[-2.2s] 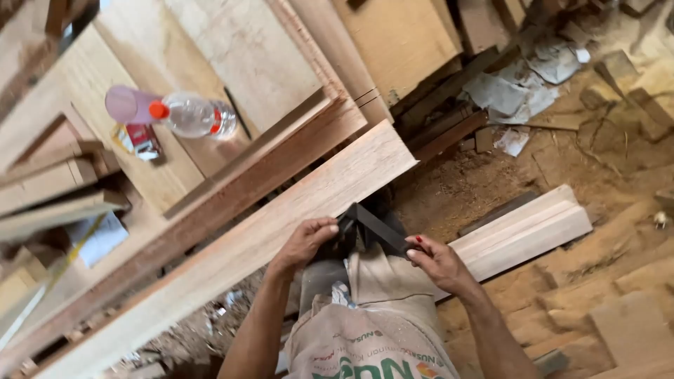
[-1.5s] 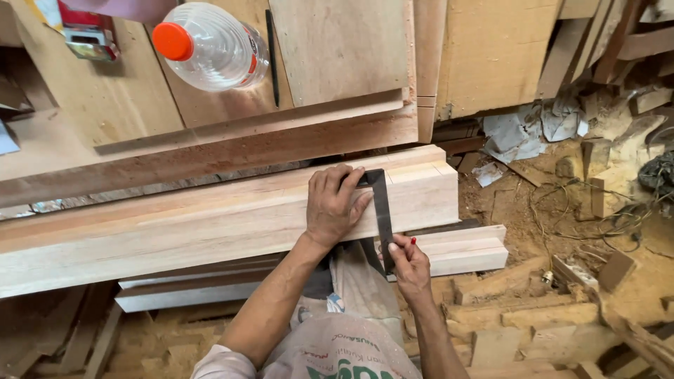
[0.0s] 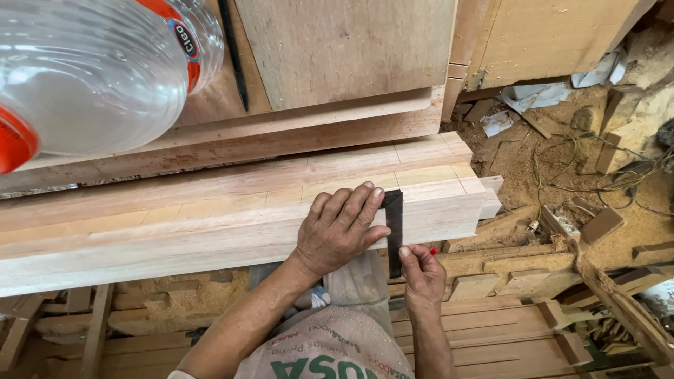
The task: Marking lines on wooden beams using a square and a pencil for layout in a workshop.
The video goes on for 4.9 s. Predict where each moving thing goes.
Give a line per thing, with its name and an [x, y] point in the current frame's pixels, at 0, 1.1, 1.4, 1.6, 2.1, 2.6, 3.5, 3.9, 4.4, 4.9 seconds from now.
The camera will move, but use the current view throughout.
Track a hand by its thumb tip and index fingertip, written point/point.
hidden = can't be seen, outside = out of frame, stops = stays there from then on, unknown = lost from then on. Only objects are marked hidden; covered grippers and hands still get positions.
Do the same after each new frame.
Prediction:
black metal try square: [394, 221] [396, 222] [389, 232] [387, 234] [389, 236] [391, 233] [392, 232] [387, 236] [386, 240] [391, 236]
pen with red cap: [432, 253] [432, 251] [465, 276] [471, 289] [426, 261] [420, 260] [430, 254] [429, 257] [435, 281] [441, 289]
left hand: [391, 232]/[380, 192] [392, 233]/[382, 194] [385, 238]/[379, 196] [383, 235]/[378, 197] [387, 240]/[380, 198] [389, 236]/[381, 198] [390, 235]/[384, 197] [384, 239]/[378, 200] [388, 247]/[373, 200] [394, 243]/[380, 199]
right hand: [404, 250]/[406, 250] [406, 250]/[409, 250] [449, 261]/[436, 264] [487, 297]/[456, 256] [409, 241]/[418, 229] [404, 237]/[412, 227] [415, 235]/[419, 223] [411, 234]/[417, 224] [426, 267]/[422, 253] [436, 282]/[428, 261]

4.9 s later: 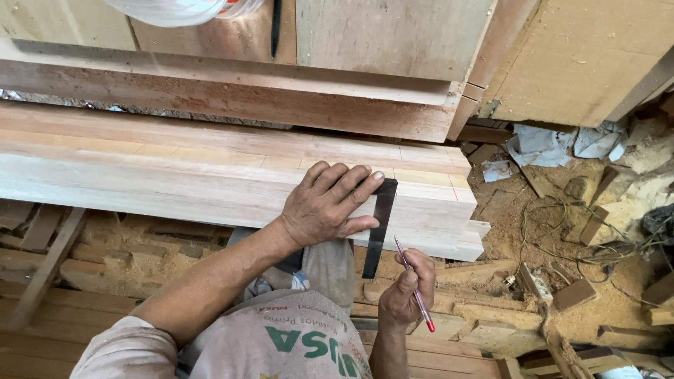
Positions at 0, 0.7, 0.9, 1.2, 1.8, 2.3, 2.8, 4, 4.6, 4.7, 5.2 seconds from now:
black metal try square: [380, 216] [375, 236] [379, 225] [381, 222] [382, 221] [382, 224] [378, 237] stops
pen with red cap: [414, 284] [397, 295] [393, 266] [408, 257] [409, 257] [400, 258] [420, 263] [412, 250] [415, 289] [409, 294] [401, 291]
left hand: [380, 225]/[379, 176] [379, 238]/[378, 186] [380, 237]/[378, 186] [381, 238]/[379, 187] [380, 240]/[378, 189] [380, 237]/[379, 188] [380, 234]/[381, 187] [381, 232]/[384, 185] [382, 242]/[384, 187] stops
right hand: [411, 275]/[408, 256] [396, 272]/[393, 262] [385, 255]/[382, 247] [384, 243]/[385, 240] [385, 242]/[388, 239] [384, 247]/[383, 246] [422, 257]/[417, 238] [409, 237]/[412, 225] [407, 270]/[412, 265] [402, 275]/[406, 273] [390, 274]/[395, 273]

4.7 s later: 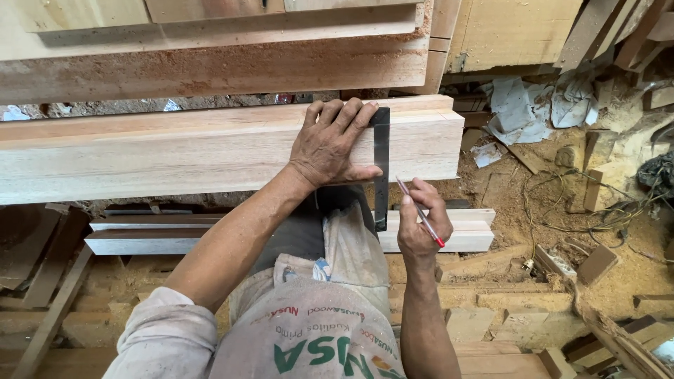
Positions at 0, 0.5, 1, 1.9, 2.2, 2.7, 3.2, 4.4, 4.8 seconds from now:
black metal try square: [381, 157] [383, 157] [384, 156] [386, 155] [385, 154] [426, 147] [434, 144] [435, 140] [442, 113]
pen with red cap: [419, 212] [412, 216] [415, 216] [413, 214] [431, 224] [445, 204] [459, 205] [462, 202] [490, 205]
left hand: [384, 169]/[376, 102] [383, 169]/[377, 102] [384, 167]/[380, 103] [386, 166]/[381, 101] [383, 167]/[380, 101] [430, 134]/[423, 88] [441, 115]/[435, 82] [441, 106]/[437, 79] [440, 109]/[435, 80]
right hand: [409, 195]/[412, 192] [399, 202]/[403, 199] [401, 202]/[404, 199] [400, 200]/[401, 199] [419, 204]/[412, 207] [430, 186]/[428, 181] [434, 189]/[433, 188] [436, 188]/[434, 188] [478, 187]/[467, 191]

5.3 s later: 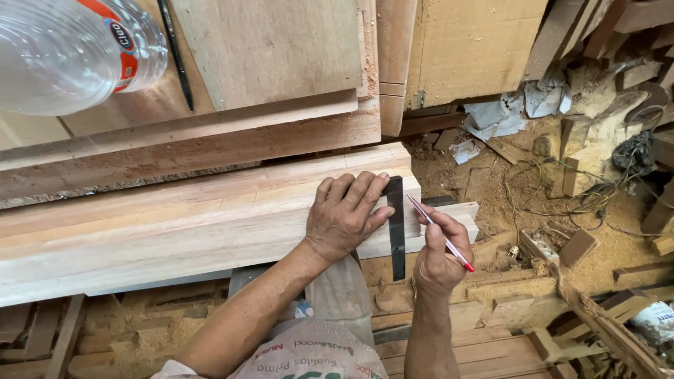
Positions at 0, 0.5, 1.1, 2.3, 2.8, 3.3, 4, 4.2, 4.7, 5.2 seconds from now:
black metal try square: [396, 217] [402, 215] [400, 215] [395, 217] [394, 221] [396, 224] [406, 232] [410, 230] [402, 230] [402, 230]
pen with red cap: [441, 234] [439, 232] [440, 231] [429, 252] [430, 248] [432, 249] [461, 268] [453, 262] [443, 244] [436, 233]
left hand: [394, 208]/[387, 173] [396, 206]/[391, 173] [396, 206]/[391, 171] [394, 208]/[385, 174] [394, 215]/[383, 180] [397, 221]/[386, 183] [398, 229]/[393, 183] [402, 230]/[398, 183] [396, 220]/[389, 177] [399, 222]/[392, 178]
right hand: [433, 224]/[433, 214] [427, 219]/[430, 215] [427, 217]/[430, 215] [403, 245]/[405, 239] [403, 243]/[404, 237] [402, 244]/[404, 239] [462, 251]/[440, 234] [444, 236]/[444, 224] [434, 223]/[437, 215] [423, 214]/[427, 206]

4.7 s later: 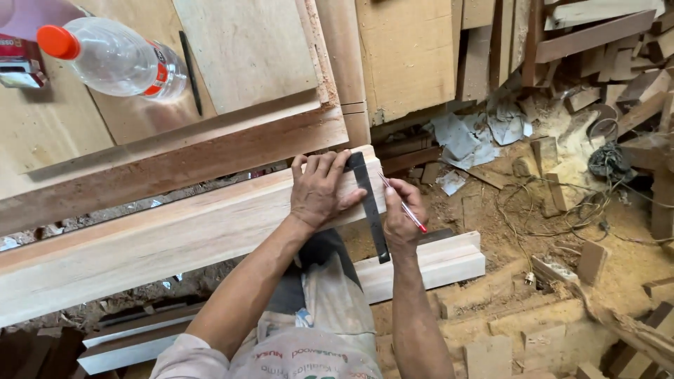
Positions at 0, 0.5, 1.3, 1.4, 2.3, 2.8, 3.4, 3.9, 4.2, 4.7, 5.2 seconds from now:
black metal try square: [368, 198] [367, 196] [368, 195] [367, 194] [367, 197] [368, 197] [367, 201] [270, 266] [108, 305] outside outside
pen with red cap: [403, 204] [395, 194] [395, 196] [398, 199] [404, 240] [404, 241] [407, 247] [364, 297] [183, 288] outside outside
left hand: [362, 193]/[347, 151] [364, 191]/[349, 151] [365, 191]/[349, 151] [366, 191]/[349, 151] [363, 193]/[348, 153] [365, 192]/[348, 152] [360, 190]/[346, 154] [217, 242]/[215, 231] [62, 320]/[91, 323] outside outside
right hand: [391, 186]/[393, 180] [380, 179]/[383, 172] [380, 182]/[380, 178] [382, 184]/[382, 180] [390, 225]/[389, 222] [389, 225]/[389, 223] [395, 235]/[390, 238] [339, 292]/[312, 292] [163, 295]/[163, 287] outside outside

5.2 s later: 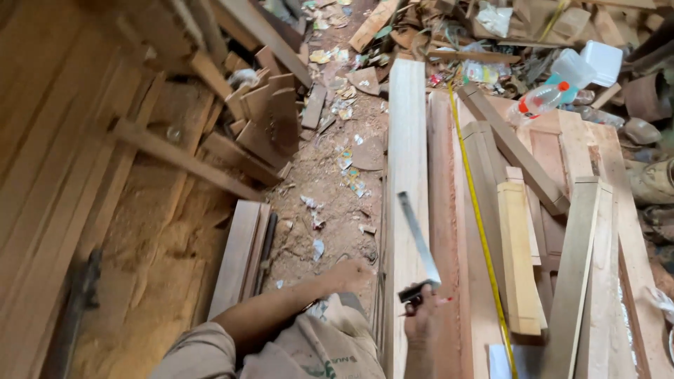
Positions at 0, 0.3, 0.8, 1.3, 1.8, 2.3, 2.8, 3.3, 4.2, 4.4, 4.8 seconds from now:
black metal try square: [421, 248] [464, 247] [449, 166] [431, 94] [408, 75] [405, 87] [405, 81] [423, 67] [437, 79] [435, 69] [423, 64]
pen with red cap: [434, 303] [469, 256] [455, 170] [443, 110] [437, 75] [436, 93] [434, 90] [432, 91] [460, 109] [461, 93] [442, 90]
left hand: [374, 273]/[357, 279] [391, 198]/[377, 202] [402, 106]/[395, 108] [401, 96]/[395, 96] [401, 88]/[394, 95] [401, 86]/[392, 93] [399, 90]/[391, 94] [394, 107]/[386, 110] [447, 94]/[457, 84] [445, 96]/[454, 79] [439, 94]/[445, 77]
right hand: [428, 285]/[425, 282] [467, 239]/[460, 231] [452, 155]/[443, 158] [432, 103]/[433, 106] [418, 73]/[425, 81] [419, 88]/[426, 103] [421, 87]/[426, 97] [428, 82]/[431, 91] [448, 99]/[450, 100] [450, 85]/[451, 86] [436, 88]/[436, 81]

